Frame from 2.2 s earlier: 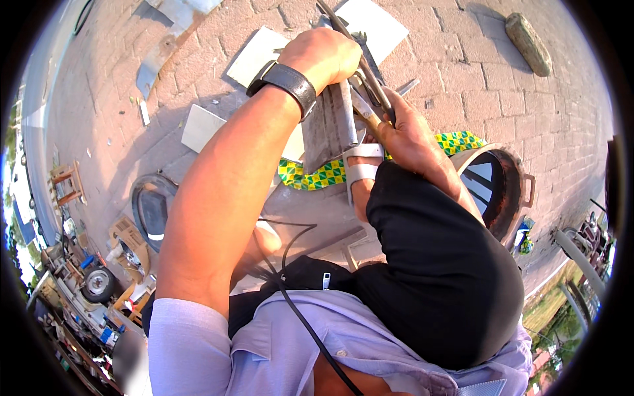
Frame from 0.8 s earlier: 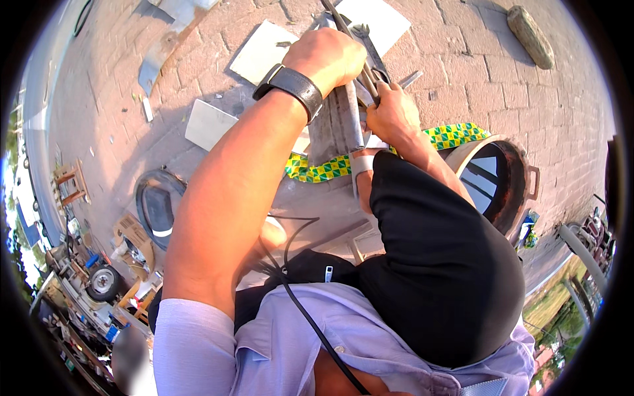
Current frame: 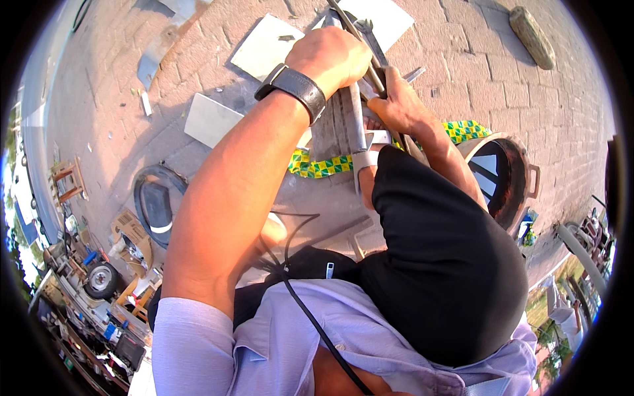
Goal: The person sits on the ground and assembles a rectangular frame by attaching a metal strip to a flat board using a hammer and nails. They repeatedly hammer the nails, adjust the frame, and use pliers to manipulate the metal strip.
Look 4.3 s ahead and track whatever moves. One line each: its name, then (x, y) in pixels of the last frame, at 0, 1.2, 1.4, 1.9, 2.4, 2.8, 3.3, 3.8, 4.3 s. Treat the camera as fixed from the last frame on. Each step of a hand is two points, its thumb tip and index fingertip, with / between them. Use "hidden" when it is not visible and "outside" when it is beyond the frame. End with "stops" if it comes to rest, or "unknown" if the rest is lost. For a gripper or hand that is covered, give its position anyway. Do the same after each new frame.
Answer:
metal-edged rectangular board: (335, 107) (330, 103) (329, 103) (342, 107) (357, 100) (358, 99) (361, 98) (352, 99) (352, 97)
long-handled metal snips: (372, 67) (370, 70) (367, 68) (378, 68) (394, 72) (397, 70) (416, 74) (404, 73) (407, 75)
left hand: (342, 55)/(340, 55) (344, 54)/(329, 52) (344, 49)/(326, 49) (358, 54)/(341, 57) (369, 60)/(360, 63) (373, 61)/(362, 66) (379, 65)/(367, 67) (371, 65)/(362, 68) (376, 65)/(365, 64)
right hand: (374, 99)/(385, 85) (370, 101)/(383, 86) (374, 94)/(386, 75) (388, 103)/(396, 90) (399, 96)/(407, 92) (406, 96)/(407, 94) (441, 109)/(442, 107) (419, 100)/(422, 91) (414, 102)/(418, 99)

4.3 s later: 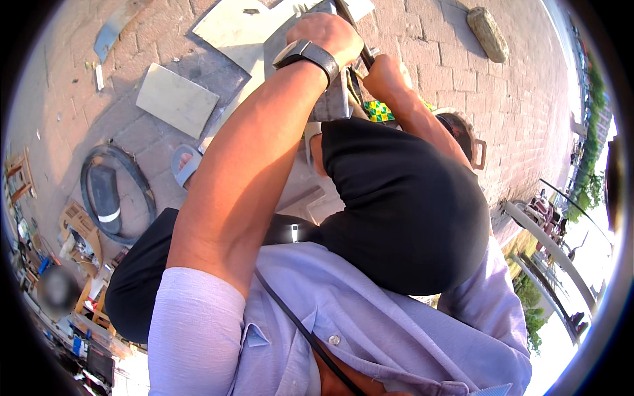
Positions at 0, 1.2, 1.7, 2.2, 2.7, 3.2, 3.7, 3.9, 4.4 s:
metal-edged rectangular board: (313, 65) (300, 80) (295, 82) (306, 81) (281, 60) (290, 64) (289, 67) (288, 68) (306, 67)
long-handled metal snips: (365, 51) (340, 69) (334, 68) (345, 60) (334, 36) (346, 41) (346, 45) (345, 45) (353, 48)
left hand: (340, 37)/(329, 37) (322, 68)/(294, 64) (320, 69)/(295, 64) (322, 47)/(303, 49) (283, 25)/(279, 26) (302, 26)/(300, 27) (295, 29)/(292, 30) (295, 30)/(293, 30) (321, 30)/(311, 31)
right hand: (369, 75)/(372, 73) (349, 84)/(344, 97) (338, 95)/(347, 84) (352, 95)/(348, 67) (342, 76)/(342, 45) (349, 79)/(350, 67) (351, 81)/(347, 61) (350, 81)/(350, 64) (360, 82)/(366, 77)

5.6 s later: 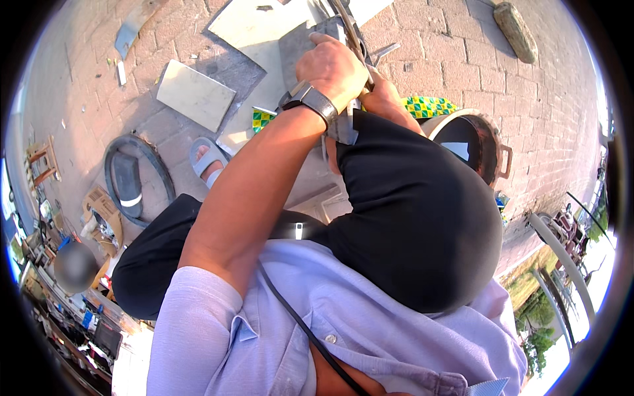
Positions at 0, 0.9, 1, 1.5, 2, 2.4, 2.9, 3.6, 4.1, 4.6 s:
metal-edged rectangular board: (315, 73) (274, 85) stops
long-handled metal snips: (359, 51) (402, 44) (405, 43) (409, 36) (412, 31) stops
black loop-handled scissors: (346, 42) (346, 42) (346, 42) (346, 42) (351, 44) (350, 38) outside (337, 29) (352, 24) (333, 54)
left hand: (349, 58)/(319, 49) (279, 65)/(262, 68) (276, 66)/(260, 69) (273, 69)/(262, 72) (276, 68)/(262, 71) (267, 70)/(256, 70) (275, 70)/(259, 73) stops
right hand: (355, 81)/(360, 74) (415, 64)/(422, 59) (418, 60)/(423, 59) (423, 49)/(430, 42) (351, 58)/(356, 52) (359, 52)/(362, 49) (409, 16)/(412, 29) (350, 64)/(352, 58) (371, 58)/(370, 47) (342, 92)/(352, 88)

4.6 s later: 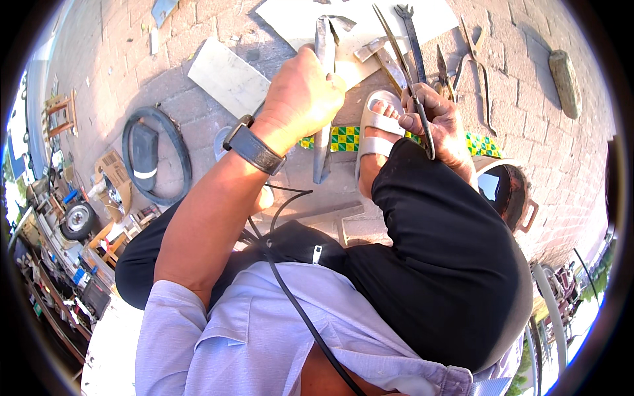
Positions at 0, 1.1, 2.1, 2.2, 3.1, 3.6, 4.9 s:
metal-edged rectangular board: (324, 95) (336, 97) (351, 95) (350, 96) (349, 96) (298, 94) (278, 60)
black loop-handled scissors: (410, 85) (371, 66) (376, 54) (375, 54) (379, 49) (441, 58) (447, 73)
left hand: (334, 77)/(312, 71) (348, 81)/(326, 71) (367, 82)/(340, 75) (366, 83)/(340, 75) (362, 85)/(337, 75) (295, 76)/(291, 74) (259, 40)/(253, 32)
right hand: (399, 122)/(410, 118) (366, 96)/(373, 50) (380, 79)/(388, 75) (382, 80)/(388, 77) (384, 76)/(387, 65) (438, 70)/(452, 71) (402, 102)/(404, 104)

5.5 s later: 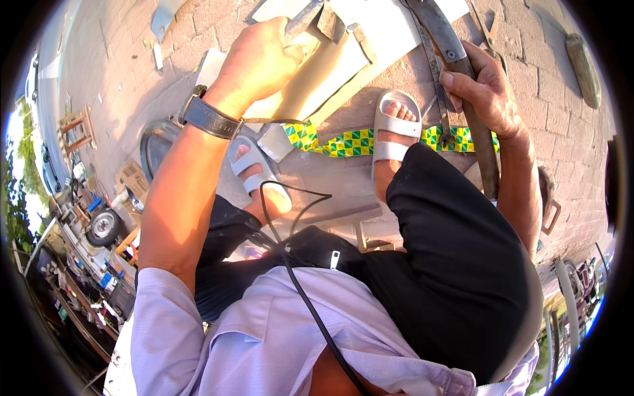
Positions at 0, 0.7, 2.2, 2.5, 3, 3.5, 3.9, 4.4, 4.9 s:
metal-edged rectangular board: (305, 67) (307, 69) (299, 65) (293, 58) (326, 61) (320, 58) stops
wooden-handled claw hammer: (462, 79) (480, 73) (421, 83) (427, 73) (413, 45) (399, 14) (371, 20) (366, 24) (361, 16)
left hand: (299, 47)/(287, 34) (304, 50)/(287, 41) (292, 39)/(285, 24) (280, 21)/(276, 16) (321, 25)/outside (335, 35)/(305, 10) (329, 37)/(301, 12) (336, 40)/(311, 13) (342, 44)/(326, 18)
right hand: (445, 75)/(439, 62) (438, 67)/(435, 52) (403, 98)/(412, 73) (410, 91)/(418, 80) (410, 72)/(414, 79) (404, 37)/(408, 50) (385, 52)/(392, 61) (379, 57)/(389, 63) (380, 51)/(395, 50)

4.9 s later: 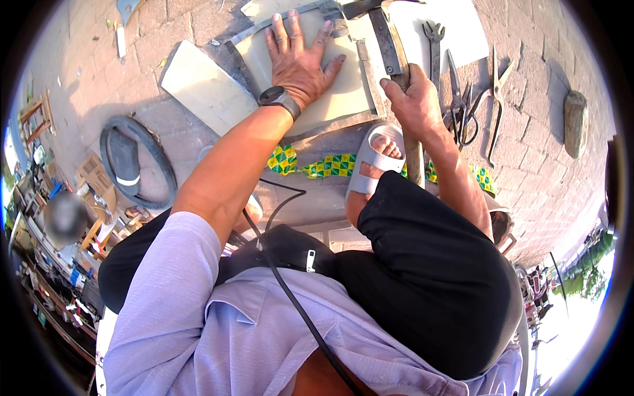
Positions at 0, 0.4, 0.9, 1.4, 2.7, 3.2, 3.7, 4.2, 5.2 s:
wooden-handled claw hammer: (399, 79) (399, 57) (393, 55) (402, 91) (416, 71) (409, 49) (408, 37) outside outside
right hand: (385, 82)/(399, 81) (385, 63)/(402, 49) (383, 64)/(398, 48) (399, 100)/(410, 78) (398, 79)/(413, 60) (392, 59)/(408, 44) (395, 48)/(410, 36) (417, 0)/outside outside

